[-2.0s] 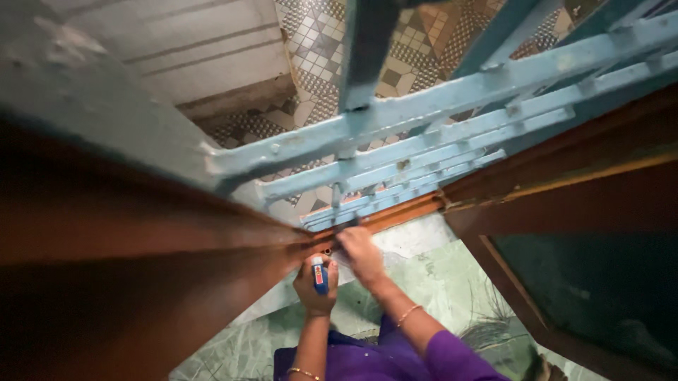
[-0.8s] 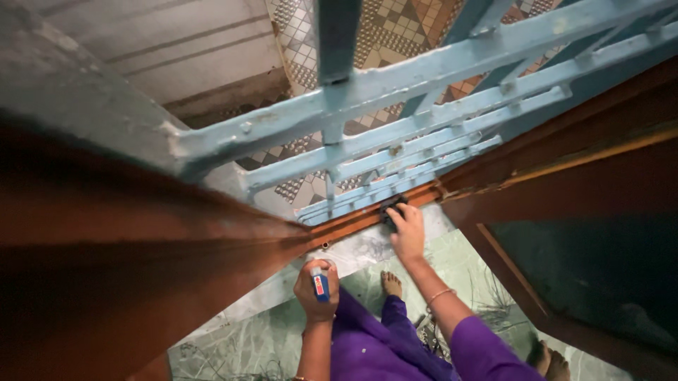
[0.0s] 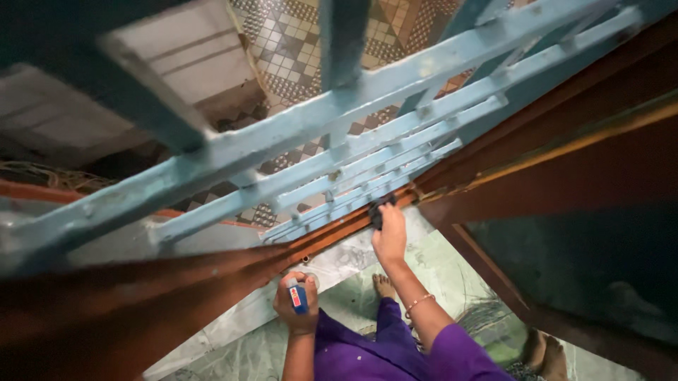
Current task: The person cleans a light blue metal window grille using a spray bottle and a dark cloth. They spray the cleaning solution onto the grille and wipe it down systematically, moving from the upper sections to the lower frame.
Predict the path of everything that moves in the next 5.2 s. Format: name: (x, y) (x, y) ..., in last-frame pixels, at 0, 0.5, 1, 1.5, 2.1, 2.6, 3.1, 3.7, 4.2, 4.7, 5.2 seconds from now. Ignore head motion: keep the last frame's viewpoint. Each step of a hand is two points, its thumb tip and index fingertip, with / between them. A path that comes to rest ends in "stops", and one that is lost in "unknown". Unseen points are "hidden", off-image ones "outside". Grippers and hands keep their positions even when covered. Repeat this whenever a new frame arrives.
clear spray bottle with blue trigger: (298, 298) (297, 296) (297, 295) (295, 297) (346, 333) (350, 351) outside hidden hidden hidden hidden
dark cloth: (379, 211) (379, 206) (379, 210) (386, 206) (380, 264) (361, 266) (372, 300) hidden hidden hidden hidden
left hand: (310, 279)/(299, 275) (308, 277)/(298, 275) (306, 276)/(298, 274) (304, 278)/(295, 277) (360, 312)/(353, 307) (383, 324)/(367, 330) (389, 373)/(372, 371) unknown
right hand: (383, 230)/(383, 207) (384, 225)/(383, 199) (390, 224)/(387, 198) (396, 221)/(387, 198) (393, 264)/(371, 250) (408, 234)/(359, 229) (403, 298)/(368, 246) unknown

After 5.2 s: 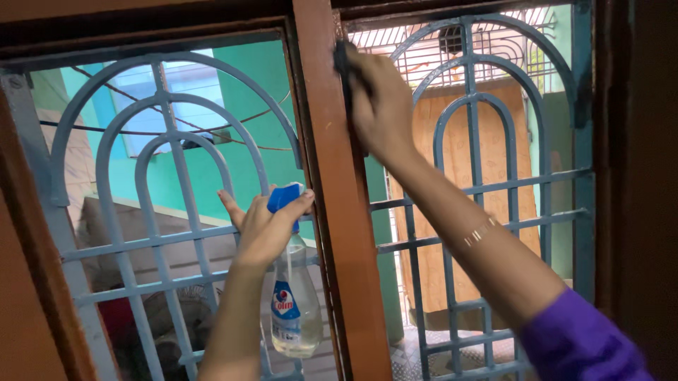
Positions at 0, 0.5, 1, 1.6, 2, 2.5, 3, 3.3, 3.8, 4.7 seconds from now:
clear spray bottle with blue trigger: (292, 275) (289, 281) (292, 279) (297, 275) (296, 271) (297, 273) (298, 275) (290, 314) (305, 323) (300, 322)
dark cloth: (343, 69) (340, 10) (362, 145) (363, 182) (341, 41) (362, 191) (366, 227) (359, 154) (367, 192) (360, 182)
left hand: (309, 190)/(307, 216) (310, 190)/(307, 218) (310, 191)/(307, 218) (313, 195)/(305, 219) (312, 197)/(304, 211) (313, 197)/(297, 203) (313, 203)/(299, 203) (314, 240)/(304, 203) (324, 267)/(325, 270) (323, 271)/(324, 275)
right hand: (357, 79)/(348, 53) (345, 29)/outside (360, 144)/(365, 122) (377, 200)/(362, 151) (358, 70)/(340, 12) (378, 204)/(361, 162) (381, 238)/(367, 195) (375, 177)/(360, 133) (376, 204)/(361, 163) (370, 201)/(362, 167)

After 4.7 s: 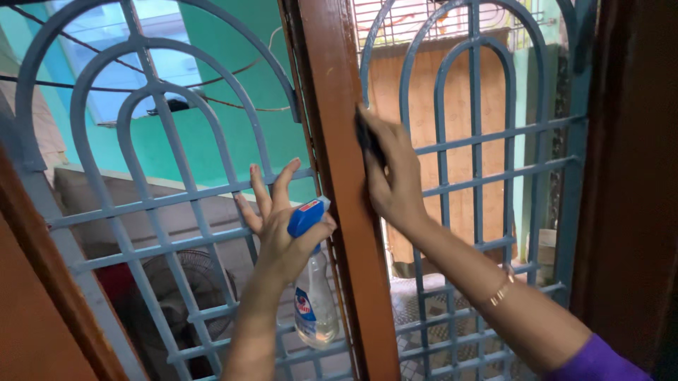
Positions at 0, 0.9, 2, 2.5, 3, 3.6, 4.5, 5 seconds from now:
clear spray bottle with blue trigger: (312, 277) (319, 284) (346, 366) (348, 368) (350, 371) (349, 367) outside outside
dark cloth: (366, 138) (388, 266) (381, 232) (378, 218) (396, 287) (400, 324) (394, 302) (403, 361)
left hand: (332, 228)/(331, 232) (336, 234)/(329, 209) (354, 330)/(352, 325) (354, 329)/(352, 330) (354, 329)/(354, 330) (355, 331)/(355, 331) (370, 367)/(363, 348) outside
right hand: (375, 157)/(367, 122) (397, 281)/(387, 250) (394, 255)/(387, 220) (392, 237)/(381, 204) (395, 303)/(393, 272) (406, 345)/(399, 313) (406, 329)/(398, 300) (409, 378)/(401, 351)

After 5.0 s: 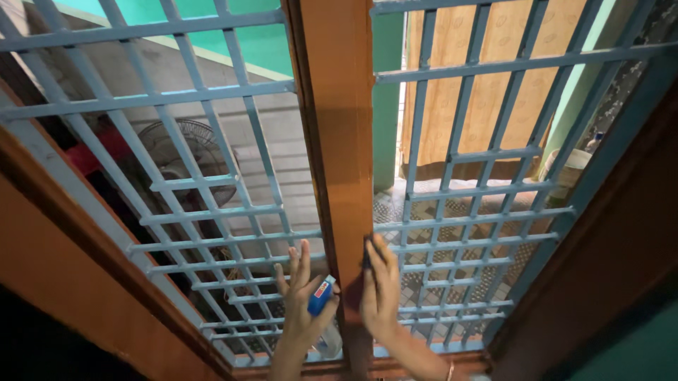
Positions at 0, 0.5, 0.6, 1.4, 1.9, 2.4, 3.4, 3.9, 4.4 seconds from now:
clear spray bottle with blue trigger: (324, 317) (321, 312) (320, 315) (320, 311) (325, 318) (333, 352) (336, 358) (338, 352) (347, 375)
dark cloth: (369, 254) (369, 278) (368, 257) (369, 239) (371, 287) (371, 316) (374, 316) (373, 358) (374, 361)
left hand: (335, 299)/(335, 290) (330, 299)/(332, 278) (329, 299)/(327, 266) (332, 301)/(319, 248) (338, 315)/(325, 261) (343, 349)/(329, 307) (349, 352)/(334, 308) (349, 349)/(336, 312) (357, 367)/(348, 351)
right hand: (371, 269)/(369, 245) (371, 290)/(370, 264) (372, 271)/(371, 246) (372, 259)/(371, 237) (373, 298)/(375, 277) (370, 322)/(370, 304) (372, 325)/(375, 310) (374, 355)/(374, 346) (377, 370)/(373, 360)

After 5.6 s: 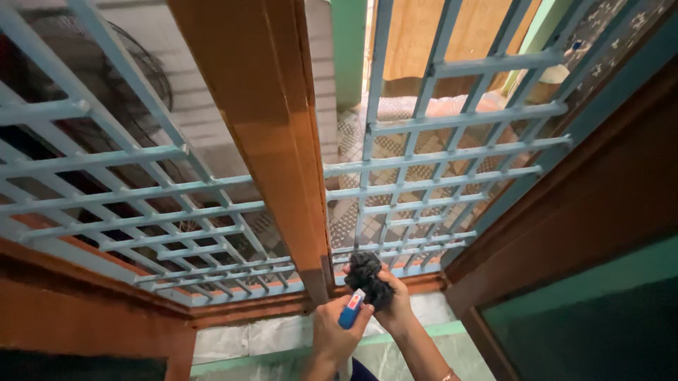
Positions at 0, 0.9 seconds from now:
clear spray bottle with blue trigger: (350, 320) (368, 307)
dark cloth: (368, 278) (379, 269)
left hand: (370, 306)/(361, 309) (389, 302)/(377, 299)
right hand: (381, 271)/(356, 258) (396, 264)/(370, 237)

